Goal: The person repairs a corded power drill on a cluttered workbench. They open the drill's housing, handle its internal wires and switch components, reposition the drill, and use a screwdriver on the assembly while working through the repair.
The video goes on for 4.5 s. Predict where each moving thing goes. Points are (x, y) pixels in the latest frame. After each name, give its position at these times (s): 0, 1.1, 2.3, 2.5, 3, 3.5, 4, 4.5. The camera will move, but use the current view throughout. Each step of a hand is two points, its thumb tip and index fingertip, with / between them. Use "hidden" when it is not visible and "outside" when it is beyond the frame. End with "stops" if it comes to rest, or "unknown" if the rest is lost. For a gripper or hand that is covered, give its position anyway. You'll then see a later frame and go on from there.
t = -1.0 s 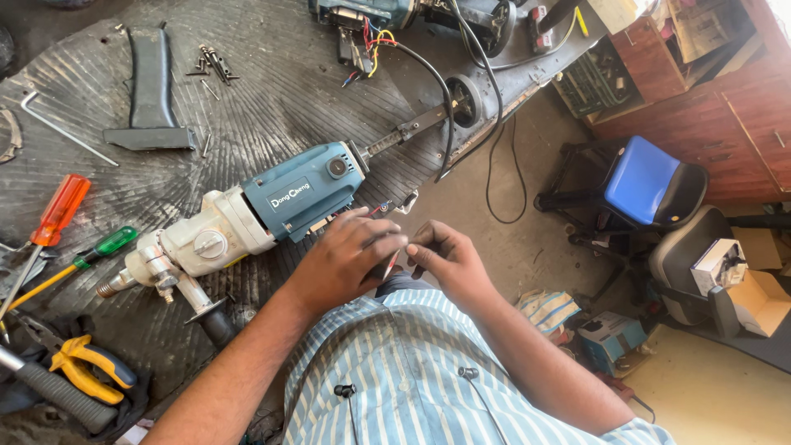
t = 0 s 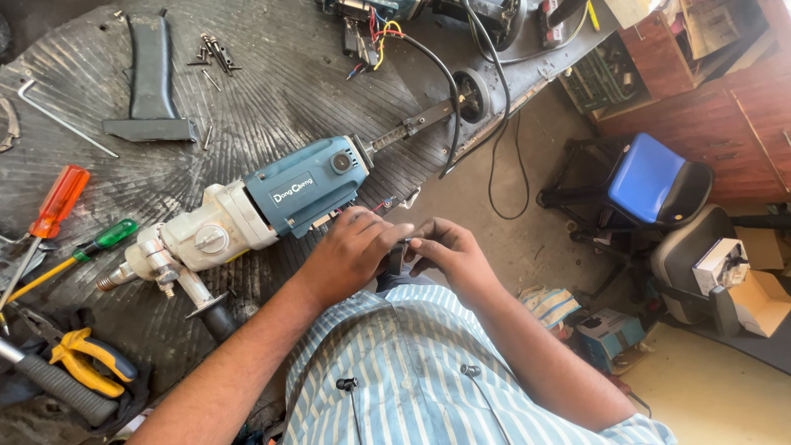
black electrical tape roll: (395, 257) (400, 240) (368, 270) (370, 270) (346, 286) (344, 286) (329, 285) hidden
red drill wire: hidden hidden (360, 231) (358, 233) (344, 238) (342, 239) (337, 240) (335, 241)
left hand: (389, 252)/(406, 228) (393, 241)/(396, 205) (383, 269)/(362, 241) (378, 275)/(373, 243) (367, 284)/(346, 270) (370, 273)/(350, 252) (356, 268)/(347, 258) (344, 273)/(343, 272)
right hand: (417, 241)/(415, 241) (404, 265)/(405, 256) (400, 259)/(403, 249) (391, 269)/(392, 260) (367, 274)/(356, 263) (355, 271)/(348, 257) (348, 272)/(345, 264) (347, 272)/(344, 262)

